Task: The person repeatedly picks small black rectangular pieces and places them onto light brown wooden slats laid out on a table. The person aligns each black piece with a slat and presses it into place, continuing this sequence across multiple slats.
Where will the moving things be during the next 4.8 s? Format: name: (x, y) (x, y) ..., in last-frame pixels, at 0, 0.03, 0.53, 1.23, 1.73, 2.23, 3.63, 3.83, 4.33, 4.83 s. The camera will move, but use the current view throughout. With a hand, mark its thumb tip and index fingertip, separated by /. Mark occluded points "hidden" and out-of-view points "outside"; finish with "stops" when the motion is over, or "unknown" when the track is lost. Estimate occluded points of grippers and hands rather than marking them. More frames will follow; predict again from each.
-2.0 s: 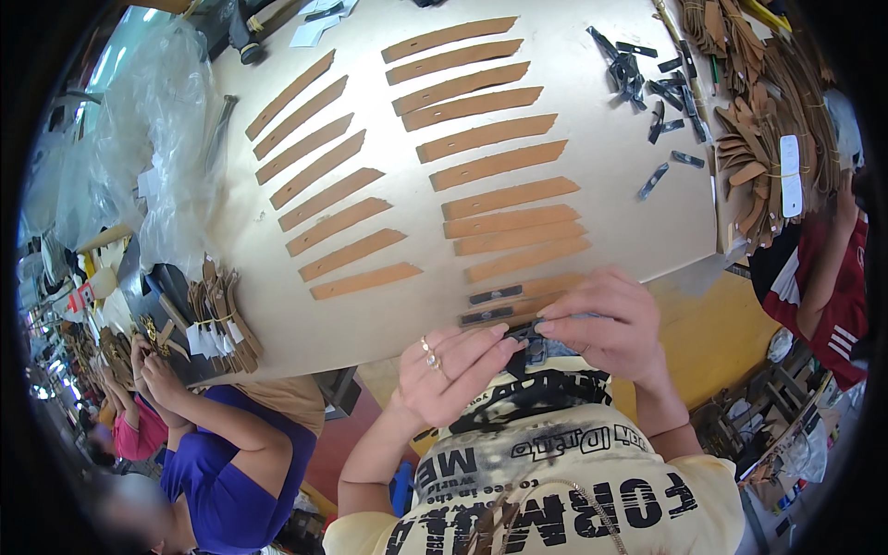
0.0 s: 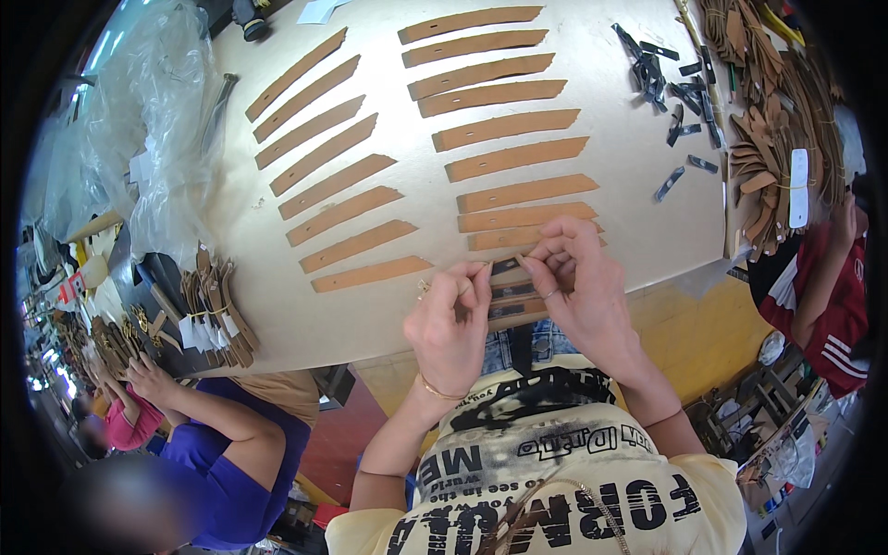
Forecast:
small black rectangular piece: (702, 164) (702, 164) (702, 164) (702, 164) (702, 164) (702, 164) (702, 164) (703, 165) (646, 236) (553, 298)
small glossy blue-gray strip: (669, 183) (669, 183) (669, 183) (669, 183) (669, 183) (669, 183) (690, 207) (701, 206) stops
left hand: (483, 271)/(467, 295) (483, 272)/(467, 295) (484, 277)/(464, 272) (486, 276)/(464, 251) (471, 306)/(492, 272) (465, 306)/(491, 270) (586, 260)/(587, 229) (568, 272)/(572, 247) (589, 277)/(599, 255) (532, 309)/(541, 298)
right hand: (533, 262)/(544, 229) (533, 262)/(545, 229) (530, 265)/(548, 248) (526, 266)/(544, 248) (526, 266)/(545, 247) (521, 308)/(534, 252) (702, 199)/(716, 187) (692, 183)/(710, 173) (642, 237)/(643, 224) (563, 320)/(567, 290)

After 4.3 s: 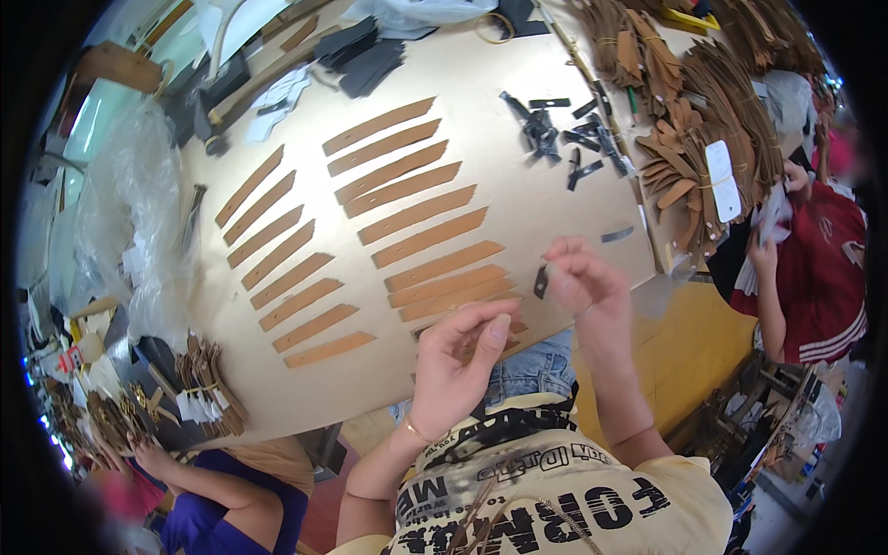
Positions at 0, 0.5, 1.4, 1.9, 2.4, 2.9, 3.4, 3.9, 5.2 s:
small black rectangular piece: (541, 282) (471, 351) (425, 311) (425, 309) (419, 309) (433, 308) (425, 309) stops
small black rectangular piece: (573, 169) (573, 169) (573, 169) (573, 169) (573, 169) (573, 169) (573, 169) (568, 165) (442, 334)
left hand: (504, 327)/(513, 306) (467, 362)/(475, 351) (419, 321)/(416, 311) (420, 319)/(415, 310) (411, 336)/(408, 309) (407, 349)/(418, 315) (396, 344)/(398, 320) (475, 294)/(488, 269) (436, 347)/(434, 333)
right hand: (549, 281)/(548, 270) (490, 367)/(490, 341) (456, 308)/(456, 266) (457, 306)/(460, 260) (453, 307)/(461, 260) (443, 344)/(438, 302) (572, 243)/(585, 226) (558, 190)/(574, 185) (457, 340)/(466, 326)

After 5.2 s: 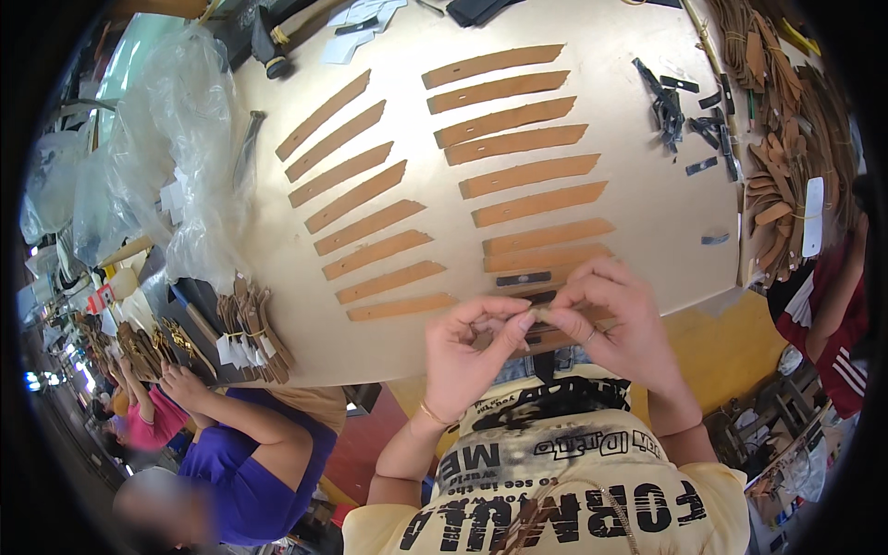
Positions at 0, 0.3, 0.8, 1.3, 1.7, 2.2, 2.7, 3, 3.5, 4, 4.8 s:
small black rectangular piece: (540, 314) (526, 279) (521, 274) (516, 265) (515, 261) (513, 262) (506, 262) (506, 263) (514, 266) stops
small black rectangular piece: (701, 165) (701, 165) (701, 165) (701, 165) (701, 165) (701, 165) (701, 165) (701, 165) (697, 166) (660, 235) (638, 268)
left hand: (523, 321)/(522, 304) (503, 286)/(497, 283) (505, 279)/(500, 281) (500, 270)/(490, 271) (499, 268)/(489, 270) (499, 269)/(488, 271) (477, 279)/(477, 265) (471, 304)/(487, 267) (459, 295)/(466, 271) (622, 289)/(635, 260) (608, 276)/(634, 254)
right hand: (550, 320)/(560, 305) (543, 291)/(559, 283) (552, 275)/(557, 265) (548, 267)/(561, 261) (548, 263)/(561, 257) (546, 264)/(556, 258) (540, 270)/(544, 256) (530, 297)/(527, 258) (683, 197)/(699, 174) (695, 239)/(722, 189) (650, 291)/(664, 262)

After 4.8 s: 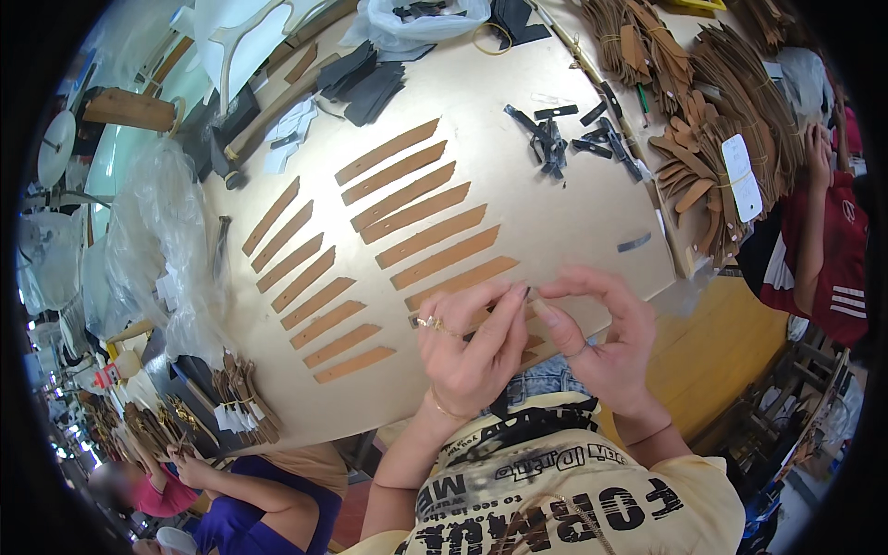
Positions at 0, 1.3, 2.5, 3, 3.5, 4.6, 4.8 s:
small black rectangular piece: (529, 293) (536, 298) (363, 328) (409, 354) (424, 320) (427, 295) (428, 296)
left hand: (513, 307)/(519, 282) (522, 312)/(529, 292) (346, 337)/(356, 315) (410, 363)/(412, 340) (425, 321)/(415, 314) (428, 296)/(418, 297) (428, 297)/(418, 295)
right hand: (547, 310)/(551, 281) (545, 314)/(542, 306) (651, 226)/(656, 232) (452, 359)/(449, 341) (458, 315)/(460, 297) (461, 295)/(475, 273) (459, 298)/(473, 276)

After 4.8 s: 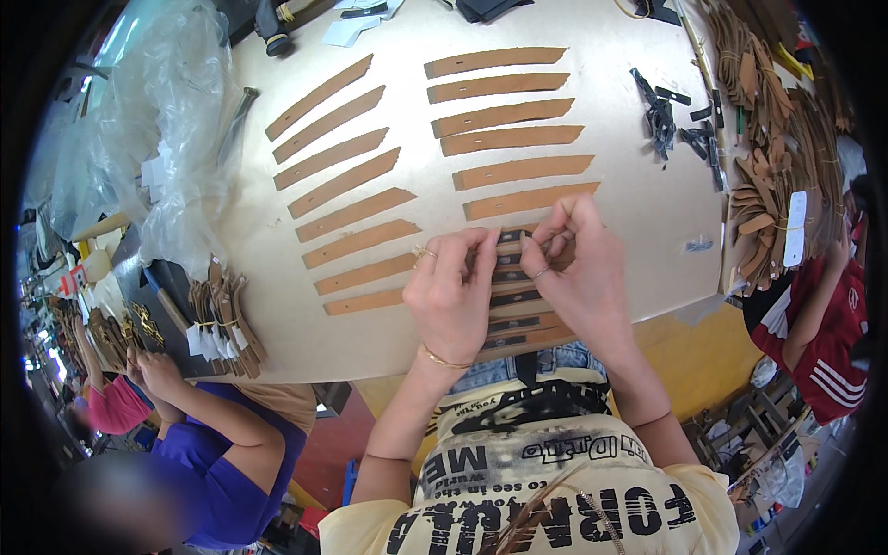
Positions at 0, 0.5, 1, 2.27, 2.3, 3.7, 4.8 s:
small black rectangular piece: (692, 143) (692, 143) (692, 143) (553, 267) (553, 265) (502, 205) (498, 205)
left hand: (489, 237)/(481, 232) (459, 280)/(481, 245) (472, 271)/(490, 240) (536, 279)/(538, 252) (535, 281)/(536, 254) (481, 214)/(477, 207) (464, 262)/(476, 220)
right hand: (525, 247)/(550, 227) (541, 267)/(525, 236) (666, 183)/(682, 153) (584, 283)/(580, 266) (584, 282)/(582, 262) (528, 210)/(537, 208) (523, 254)/(528, 202)

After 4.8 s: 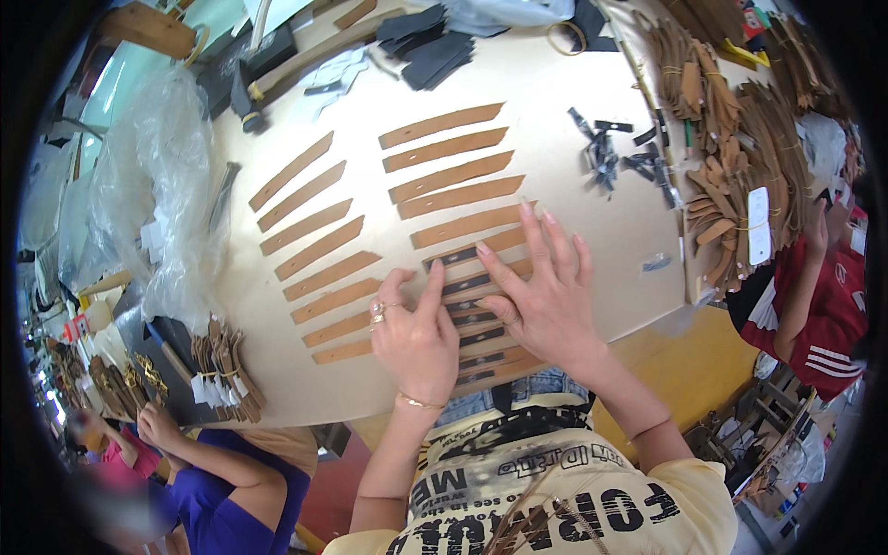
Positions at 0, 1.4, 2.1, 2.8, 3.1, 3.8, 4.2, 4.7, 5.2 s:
small black rectangular piece: hidden (536, 283) (538, 288) (542, 312) (555, 331) (462, 266) (444, 234) (454, 243) (446, 236)
left hand: (434, 308)/(440, 270) (528, 301)/(534, 282) (524, 304)/(530, 297) (530, 319)/(525, 304) (540, 336)/(538, 317) (450, 274)/(441, 260) (420, 240)/(410, 228) (440, 252)/(431, 249) (431, 246)/(422, 245)
right hand: (482, 297)/(485, 249) (546, 313)/(570, 259) (556, 305)/(555, 291) (718, 300)/(708, 302) (716, 306)/(736, 302) (484, 267)/(488, 260) (469, 234)/(478, 232) (474, 243)/(484, 239) (466, 233)/(477, 234)

